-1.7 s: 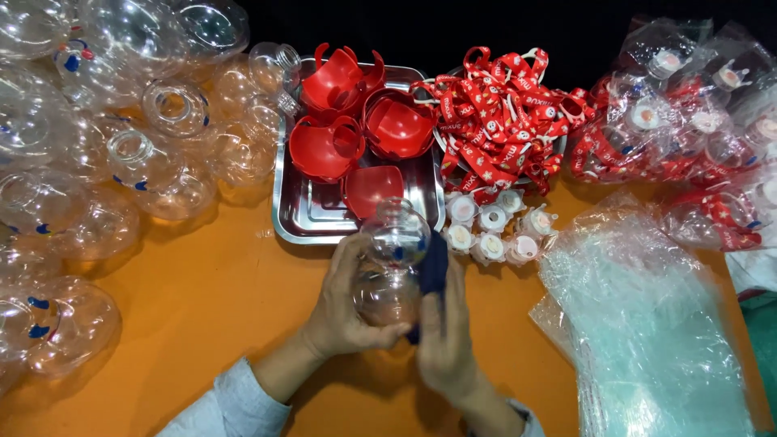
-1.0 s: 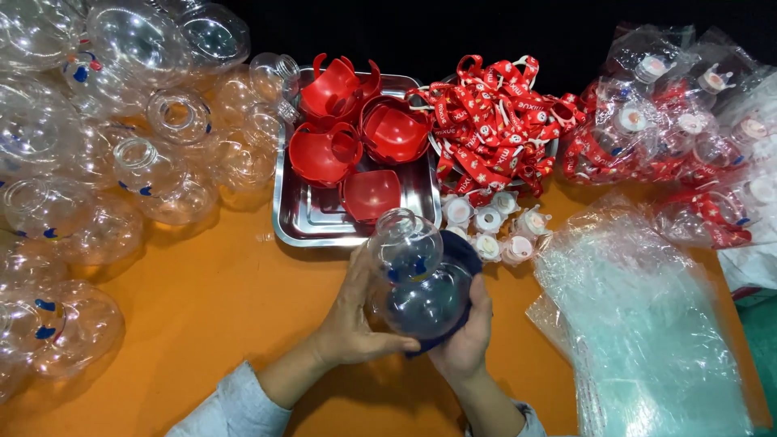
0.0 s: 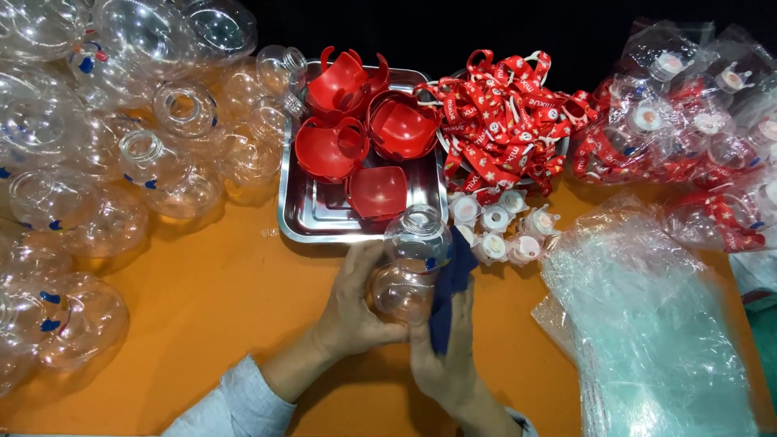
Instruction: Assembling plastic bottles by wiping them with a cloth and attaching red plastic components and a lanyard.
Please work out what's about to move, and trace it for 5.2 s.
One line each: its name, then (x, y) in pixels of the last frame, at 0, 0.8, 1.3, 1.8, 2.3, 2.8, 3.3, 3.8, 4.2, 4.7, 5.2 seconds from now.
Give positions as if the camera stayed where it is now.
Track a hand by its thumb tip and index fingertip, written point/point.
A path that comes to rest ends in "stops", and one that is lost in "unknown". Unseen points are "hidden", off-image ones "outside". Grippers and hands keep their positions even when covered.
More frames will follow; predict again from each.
clear snowman-shaped plastic bottle: (410, 267) (421, 286) (422, 271) stops
navy blue cloth: (450, 279) (479, 285) (448, 336) (485, 324) (470, 328) (467, 333) (467, 332) (383, 373) (421, 373) (447, 354) (463, 357)
red plastic cape-shaped piece: (376, 191) (376, 191) (376, 191) (376, 191) (376, 191) (376, 191) (315, 248) (377, 326) (407, 328) (430, 410) (448, 421)
left hand: (421, 323)/(394, 246) (419, 358)/(411, 287) (430, 326)/(406, 240) (420, 317)/(411, 243) (405, 321)/(397, 239) (374, 227)/(368, 203) (294, 262)/(307, 263) (346, 371)/(365, 365) (379, 368)/(401, 350) (403, 369)/(415, 391) (434, 376)/(447, 402)
right hand: (414, 322)/(458, 294) (483, 303)/(464, 263) (468, 290)/(426, 280) (485, 298)/(499, 337) (464, 311)/(481, 344) (460, 317)/(465, 342) (461, 320)/(459, 333) outside/(380, 370) outside/(423, 381) (456, 412)/(443, 363) (471, 397)/(473, 365)

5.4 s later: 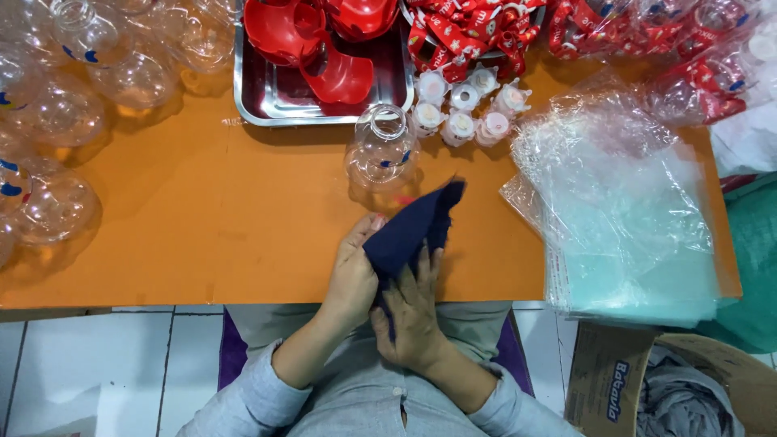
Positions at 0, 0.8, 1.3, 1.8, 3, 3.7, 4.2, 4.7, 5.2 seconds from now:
navy blue cloth: (410, 234) (412, 218) (407, 197) (414, 215) (317, 208) (326, 222) (332, 217) stops
red plastic cape-shaped piece: (404, 203) (408, 257) (408, 245) (366, 215) (320, 238) (318, 228) stops
left hand: (382, 219)/(389, 236) (417, 285)/(428, 284) (402, 267)/(417, 258) (353, 215)/(339, 183) (303, 207)/(327, 199) (308, 202)/(349, 192) (310, 201)/(346, 191) (307, 199)/(332, 200) (309, 199)/(334, 204)
right hand: (375, 308)/(372, 272) (428, 271)/(422, 234) (430, 230)/(412, 195) (448, 213)/(420, 194) (327, 213)/(322, 201) (331, 241)/(316, 226) (345, 232)/(339, 220) (330, 222)/(324, 206) (329, 230)/(323, 214)

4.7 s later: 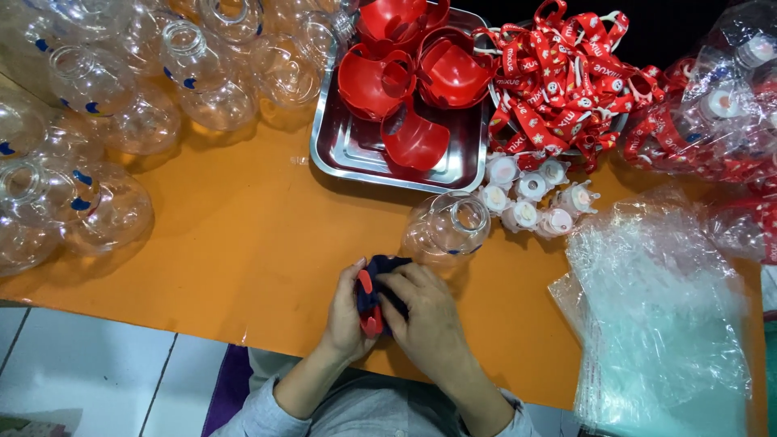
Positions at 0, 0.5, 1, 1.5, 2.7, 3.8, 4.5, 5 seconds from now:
navy blue cloth: (382, 282) (381, 287) (377, 297) (437, 311) (470, 276) (476, 286) (503, 318) (489, 308)
red plastic cape-shaped piece: (369, 303) (367, 302) (372, 295) (426, 323) (402, 292) (453, 331) (467, 343) (468, 344)
left hand: (358, 261)/(382, 269) (358, 261)/(383, 272) (364, 260)/(406, 261) (405, 305)/(418, 300) (373, 284)/(394, 292) (447, 324)/(463, 349) (460, 333)/(458, 372) (476, 376)/(466, 383)
right hand: (380, 297)/(377, 278) (377, 306)/(374, 287) (370, 322)/(372, 316) (426, 355)/(421, 314) (458, 272)/(487, 230) (484, 325)/(482, 291) (500, 363)/(529, 335) (505, 356)/(503, 304)

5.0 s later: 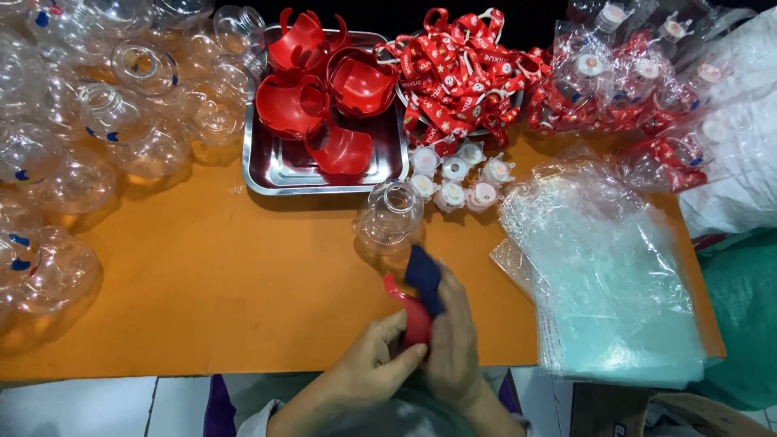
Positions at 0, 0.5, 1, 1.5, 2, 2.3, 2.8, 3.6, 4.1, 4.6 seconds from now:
navy blue cloth: (422, 278) (395, 284) (412, 306) (417, 279) (418, 274) (404, 304) (425, 287) (392, 330) (383, 304) (380, 304)
red plastic cape-shaped piece: (413, 317) (400, 302) (388, 287) (418, 335) (410, 328) (367, 293) (421, 327) (383, 332) (371, 324) (370, 307)
left hand: (425, 343)/(417, 352) (406, 376)/(405, 386) (394, 367)/(401, 363) (422, 365)/(425, 374) (414, 356)/(420, 363) (402, 358)/(414, 313) (441, 386)/(436, 377) (358, 307)/(390, 291) (361, 291)/(386, 294) (356, 285)/(380, 291)
right hand: (443, 317)/(436, 273) (406, 330)/(384, 301) (414, 376)/(405, 334) (450, 317)/(432, 281) (443, 313)/(427, 274) (399, 369)/(405, 315) (455, 307)/(421, 294) (389, 343)/(369, 334) (374, 313)/(375, 296) (367, 312)/(367, 301)

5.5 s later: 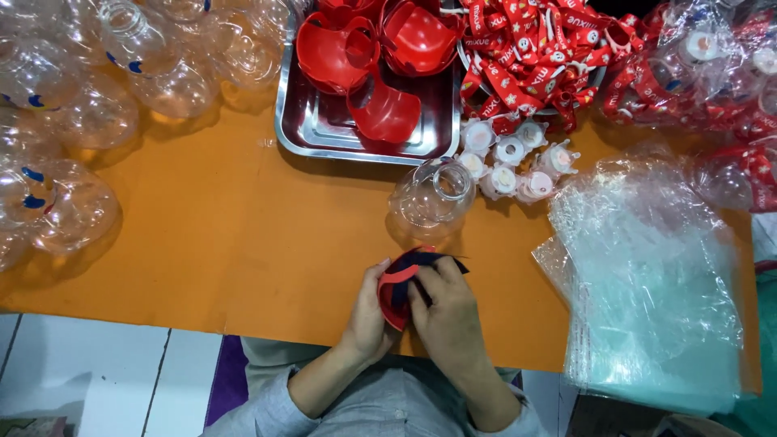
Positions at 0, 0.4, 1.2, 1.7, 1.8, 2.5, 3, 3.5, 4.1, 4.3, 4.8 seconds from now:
navy blue cloth: (413, 271) (392, 299) (381, 299) (400, 282) (411, 271) (404, 287) (396, 293) (399, 286) (422, 292) (422, 286) (474, 256)
red plastic cape-shaped piece: (393, 294) (392, 274) (396, 267) (389, 290) (390, 293) (389, 288) (394, 274) (391, 285) (403, 283) (416, 277) (429, 291)
left hand: (382, 260)/(404, 268) (380, 260)/(420, 260) (380, 261)/(422, 260) (379, 260)/(397, 270) (378, 263)/(403, 270) (379, 261)/(399, 267) (378, 262)/(395, 274) (381, 261)/(402, 267) (386, 262)/(417, 274) (387, 267)/(403, 248) (421, 293)/(426, 311)
right hand: (412, 286)/(406, 272) (387, 300)/(382, 289) (379, 294)/(371, 271) (410, 283)/(408, 277) (424, 262)/(423, 262) (414, 300)/(409, 292) (401, 297)/(388, 283) (404, 299)/(399, 285) (424, 280)/(412, 265) (412, 309)/(404, 279) (472, 275)/(463, 261)

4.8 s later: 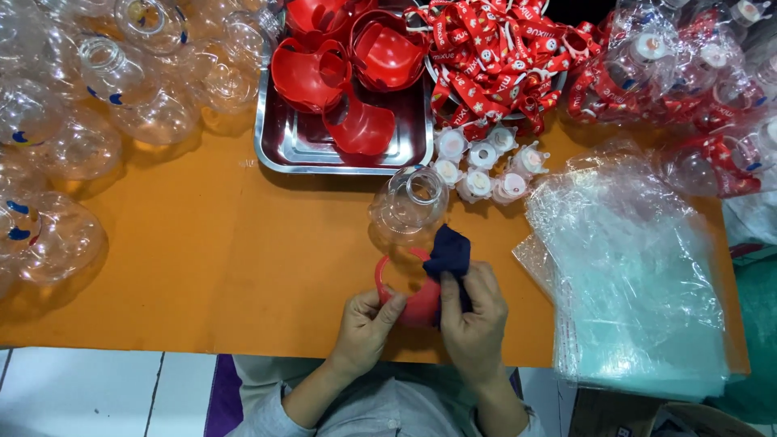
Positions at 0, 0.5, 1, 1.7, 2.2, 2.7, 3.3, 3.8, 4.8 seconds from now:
navy blue cloth: (448, 257) (382, 286) (375, 303) (400, 279) (376, 316) (410, 304) (395, 311) (425, 289) (406, 294)
red plastic cape-shaped piece: (410, 295) (397, 257) (399, 271) (393, 304) (407, 284) (402, 300) (415, 279) (417, 335) (385, 308)
left hand: (402, 298)/(409, 315) (376, 289)/(400, 277) (363, 281)/(396, 279) (378, 289)/(401, 285) (407, 333)/(417, 312) (419, 341)/(431, 328) (408, 358)/(424, 361) (426, 359)/(446, 353) (392, 320)/(399, 310)
right hand: (447, 275)/(438, 263) (378, 327)/(388, 278) (386, 326)/(380, 291) (409, 305)/(408, 274) (393, 336)/(379, 304) (424, 324)/(419, 294) (401, 329)/(390, 297) (445, 314)/(437, 278) (416, 339)/(420, 307)

